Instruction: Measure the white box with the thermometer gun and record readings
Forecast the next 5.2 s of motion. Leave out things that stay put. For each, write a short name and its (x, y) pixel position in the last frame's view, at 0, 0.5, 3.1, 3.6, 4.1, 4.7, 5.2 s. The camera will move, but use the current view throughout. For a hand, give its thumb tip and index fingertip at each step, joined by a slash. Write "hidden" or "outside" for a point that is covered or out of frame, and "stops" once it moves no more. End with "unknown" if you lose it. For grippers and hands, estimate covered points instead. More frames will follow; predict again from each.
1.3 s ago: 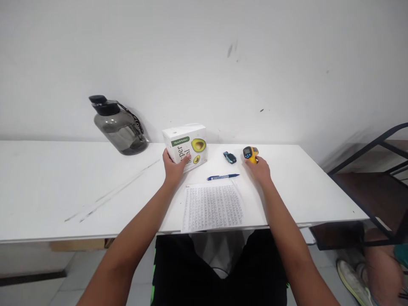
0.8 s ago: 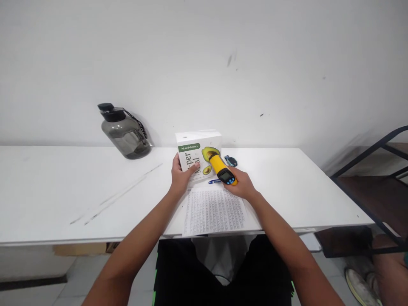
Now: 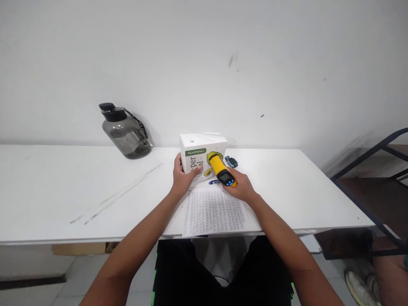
white avocado Super Meal box: (202, 156) (202, 156) (187, 149) stops
yellow thermometer gun: (221, 170) (222, 170) (241, 160) (253, 160) (251, 163) (254, 167) (254, 167)
blue pen: (216, 182) (216, 182) (216, 182) (216, 182) (216, 182) (239, 193) (284, 217)
left hand: (201, 167)/(186, 152) (202, 167)/(187, 153) (193, 162)/(175, 154) (193, 162)/(175, 154) (194, 162)/(167, 152) (252, 261)/(257, 241) (247, 243)/(252, 226)
right hand: (223, 183)/(221, 170) (224, 183)/(222, 170) (234, 164)/(238, 162) (249, 166)/(256, 161) (247, 168)/(252, 162) (234, 181)/(231, 179) (240, 178)/(239, 184)

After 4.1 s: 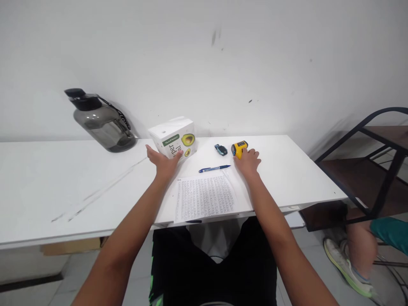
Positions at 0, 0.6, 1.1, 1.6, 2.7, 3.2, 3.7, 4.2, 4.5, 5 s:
blue pen: (214, 168) (224, 177) (257, 188) (254, 201) (253, 198) (252, 197) (252, 197) (252, 197) (253, 197) (248, 202)
left hand: (182, 152)/(152, 143) (240, 238)/(244, 221) (237, 224)/(241, 208) stops
right hand: (236, 155)/(241, 150) (224, 169)/(221, 167) (228, 165)/(227, 170) (231, 191)/(241, 200) (232, 193)/(243, 201) (232, 193)/(241, 201) (231, 192)/(241, 202) (232, 192)/(243, 201) (232, 191)/(241, 201) (232, 184)/(230, 177)

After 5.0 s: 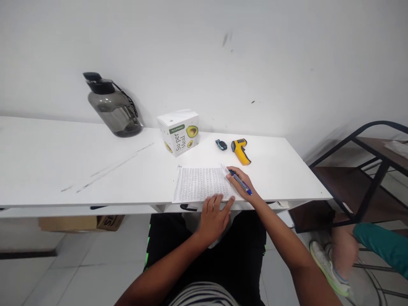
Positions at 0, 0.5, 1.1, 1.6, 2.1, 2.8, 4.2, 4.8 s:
yellow thermometer gun: (240, 150) (240, 150) (240, 150) (240, 150) (240, 150) (240, 150) (242, 144) (218, 147)
blue pen: (240, 182) (227, 186) (228, 184) (227, 182) (215, 170) (206, 163) (204, 157) (204, 157)
right hand: (228, 175)/(227, 169) (230, 177)/(226, 167) (231, 178)/(228, 166) (230, 177)/(227, 166) (227, 168)/(226, 163) (223, 163)/(219, 160) (235, 147)/(246, 146) (216, 158)/(218, 146)

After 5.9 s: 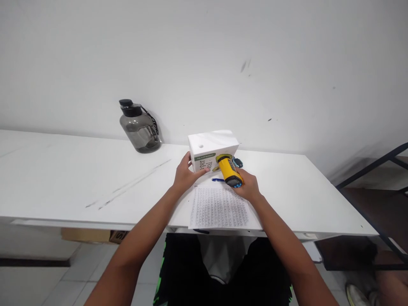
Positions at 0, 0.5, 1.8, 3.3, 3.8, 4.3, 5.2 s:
white avocado Super Meal box: (212, 152) (213, 152) (198, 147) (201, 150) (198, 150) stops
yellow thermometer gun: (229, 172) (230, 172) (248, 160) (249, 158) (254, 163) (253, 165) (252, 166)
left hand: (208, 168)/(198, 154) (209, 169)/(198, 155) (202, 162)/(189, 152) (202, 163)/(190, 154) (200, 163)/(187, 155) stops
right hand: (227, 182)/(229, 169) (228, 181)/(230, 170) (241, 164)/(245, 163) (242, 167)/(249, 159) (251, 170)/(257, 164) (249, 172)/(255, 167) (248, 173)/(255, 168)

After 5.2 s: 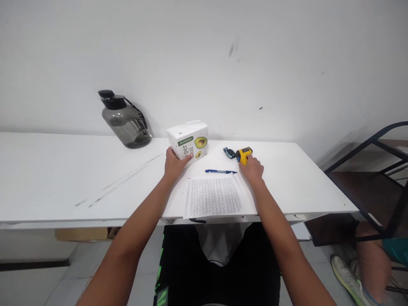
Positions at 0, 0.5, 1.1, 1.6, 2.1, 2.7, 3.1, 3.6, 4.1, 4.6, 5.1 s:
yellow thermometer gun: (244, 156) (244, 155) (243, 158) (243, 159) (244, 164) stops
blue pen: (221, 172) (221, 172) (221, 172) (221, 172) (221, 172) (218, 168) (218, 163) (221, 153) (254, 147) (255, 193) (253, 198)
right hand: (241, 163)/(247, 158) (241, 160)/(247, 160) (242, 158)/(248, 155) (242, 158)/(246, 157) (231, 172)/(227, 168) (230, 168)/(227, 170) (230, 163)/(227, 164) (233, 158)/(230, 159) (240, 152)/(238, 153) (237, 196)/(237, 198) (235, 202)/(236, 206)

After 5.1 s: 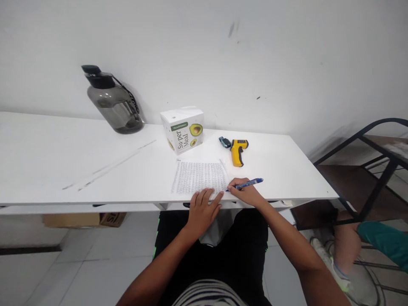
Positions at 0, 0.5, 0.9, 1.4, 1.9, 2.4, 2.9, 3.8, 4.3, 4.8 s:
blue pen: (245, 184) (246, 184) (246, 184) (245, 184) (246, 183) (246, 183) (247, 184) (229, 182) (214, 164) (208, 171)
right hand: (228, 188)/(229, 192) (228, 187)/(229, 191) (228, 187)/(229, 191) (229, 188)/(230, 192) (229, 186)/(230, 191) (229, 186)/(231, 190) (230, 187)/(232, 191) (231, 177)/(229, 167) (225, 167)/(225, 167) (218, 177)/(220, 177)

